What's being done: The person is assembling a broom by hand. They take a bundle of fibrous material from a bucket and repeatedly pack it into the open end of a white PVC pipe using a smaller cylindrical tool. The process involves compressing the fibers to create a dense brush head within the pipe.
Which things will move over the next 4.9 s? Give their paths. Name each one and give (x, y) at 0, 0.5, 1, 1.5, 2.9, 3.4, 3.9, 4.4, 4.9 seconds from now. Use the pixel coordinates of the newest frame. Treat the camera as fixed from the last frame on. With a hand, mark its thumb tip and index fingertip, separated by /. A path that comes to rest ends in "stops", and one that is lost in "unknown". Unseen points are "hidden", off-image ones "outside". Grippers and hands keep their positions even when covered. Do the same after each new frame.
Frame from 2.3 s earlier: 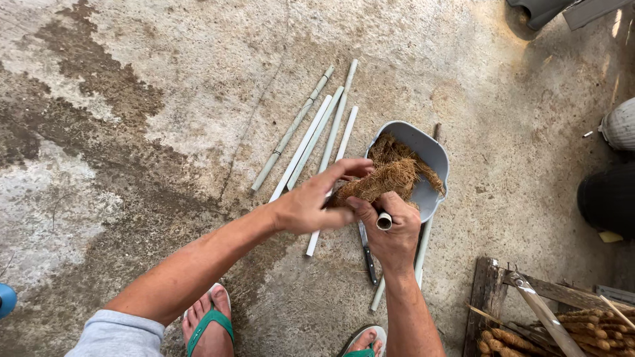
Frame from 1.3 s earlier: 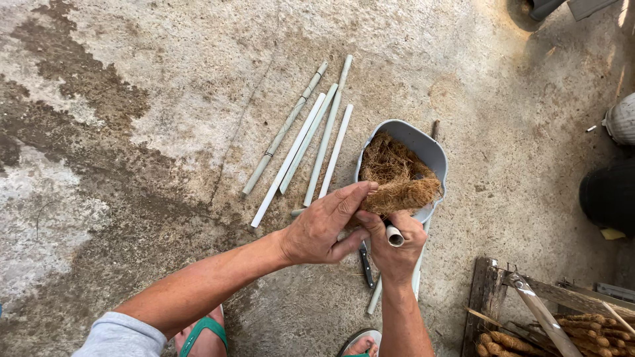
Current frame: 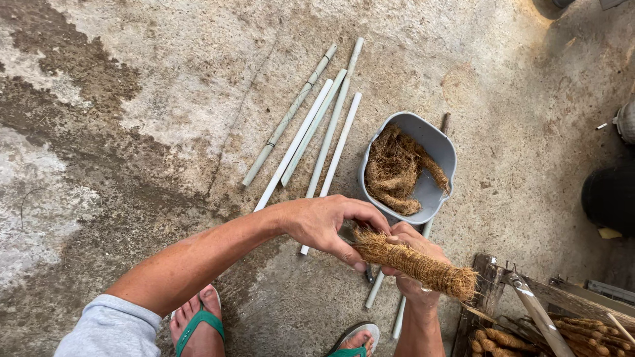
pipe wrapped in brown coconut fiber: (382, 251) (384, 248) (377, 246) (380, 240) (386, 235) stops
short white PVC tube: (424, 285) (421, 281) (416, 278) (422, 272) (430, 264) stops
left hand: (357, 274)/(386, 238) (354, 254)/(369, 236) (341, 232)/(370, 230) (358, 217)/(368, 215) (346, 213)/(357, 202) (354, 198)/(367, 179) (362, 199)/(369, 181) (356, 198)/(370, 183) (361, 200)/(361, 198)
right hand: (383, 273)/(389, 238) (383, 271)/(388, 233) (376, 270)/(383, 232) (385, 262)/(386, 226) (393, 255)/(396, 219) stops

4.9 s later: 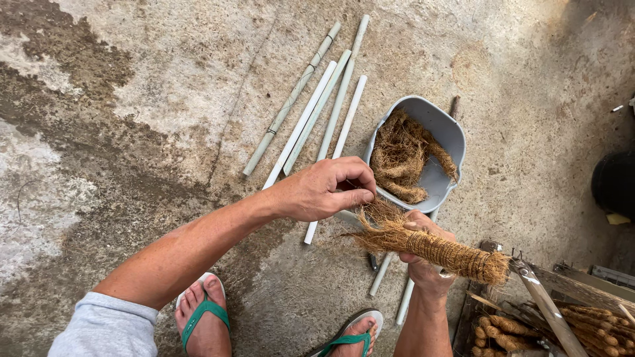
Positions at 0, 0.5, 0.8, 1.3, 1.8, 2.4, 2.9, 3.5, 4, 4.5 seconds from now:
pipe wrapped in brown coconut fiber: (397, 238) (395, 237) (397, 237) (391, 230) (393, 229) (394, 227) (390, 231) (382, 229) (377, 223) (376, 229)
short white PVC tube: (444, 272) (445, 271) (444, 270) (440, 263) (441, 267) (435, 259) (427, 265) (429, 264) (422, 263) (410, 255)
left hand: (370, 200)/(369, 197) (364, 162)/(368, 171) (370, 171)/(381, 162) (380, 253)/(411, 211) (372, 243)/(392, 204) (380, 280)/(424, 186) (390, 276)/(432, 199) (380, 257)/(425, 229) (389, 250)/(395, 232) (370, 278)/(392, 242)
right hand: (404, 260)/(405, 223) (406, 259)/(409, 225) (407, 258)/(410, 225) (402, 251)/(402, 216) (403, 256)/(402, 218) (402, 246)/(411, 215) (385, 250)/(390, 220) (391, 260)/(414, 219) (401, 240)/(400, 244) (384, 239)/(387, 234)

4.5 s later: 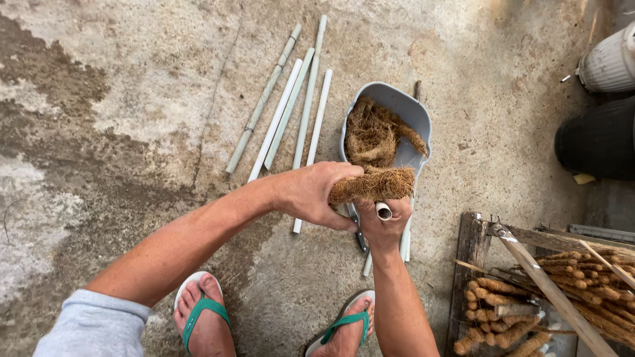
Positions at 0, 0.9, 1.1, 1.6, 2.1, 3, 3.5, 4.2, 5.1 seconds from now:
pipe wrapped in brown coconut fiber: (347, 188) (349, 156) (356, 154) (310, 167) (295, 185) (292, 198) (287, 183) (313, 190) (301, 185)
short white PVC tube: (383, 210) (397, 235) (404, 232) (361, 243) (359, 231) (383, 178) (350, 195) (356, 208) (343, 228)
left hand: (348, 233)/(363, 198) (368, 175)/(360, 172) (368, 168)/(356, 170) (319, 172)/(322, 172) (308, 181)/(310, 186) (318, 201)/(314, 203) (310, 198)/(305, 197) (319, 222)/(310, 212) (311, 204)/(299, 204)
right hand: (357, 199)/(361, 197) (371, 200)/(390, 223) (380, 198)/(399, 223) (341, 217)/(357, 232) (341, 204)/(353, 212) (353, 197)/(377, 193) (328, 191)/(336, 197) (331, 194)/(343, 208) (320, 212)/(332, 220)

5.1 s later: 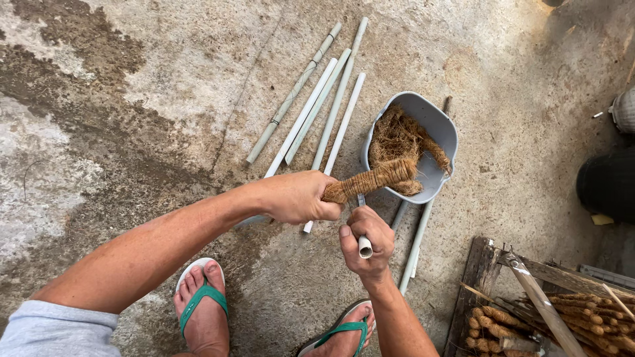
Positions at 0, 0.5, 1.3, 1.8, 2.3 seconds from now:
pipe wrapped in brown coconut fiber: (327, 194) (298, 184) (301, 195) (307, 208) (297, 189)
short white PVC tube: (364, 245) (345, 249) (390, 228) (415, 194) (363, 224)
left hand: (335, 216)/(322, 213) (331, 196)/(319, 186) (334, 197)/(333, 197) (343, 213)/(338, 215) (334, 210)/(321, 195)
right hand: (343, 224)/(355, 235) (330, 228)/(345, 241) (361, 211)/(383, 218) (378, 208)/(405, 205) (343, 212)/(345, 221)

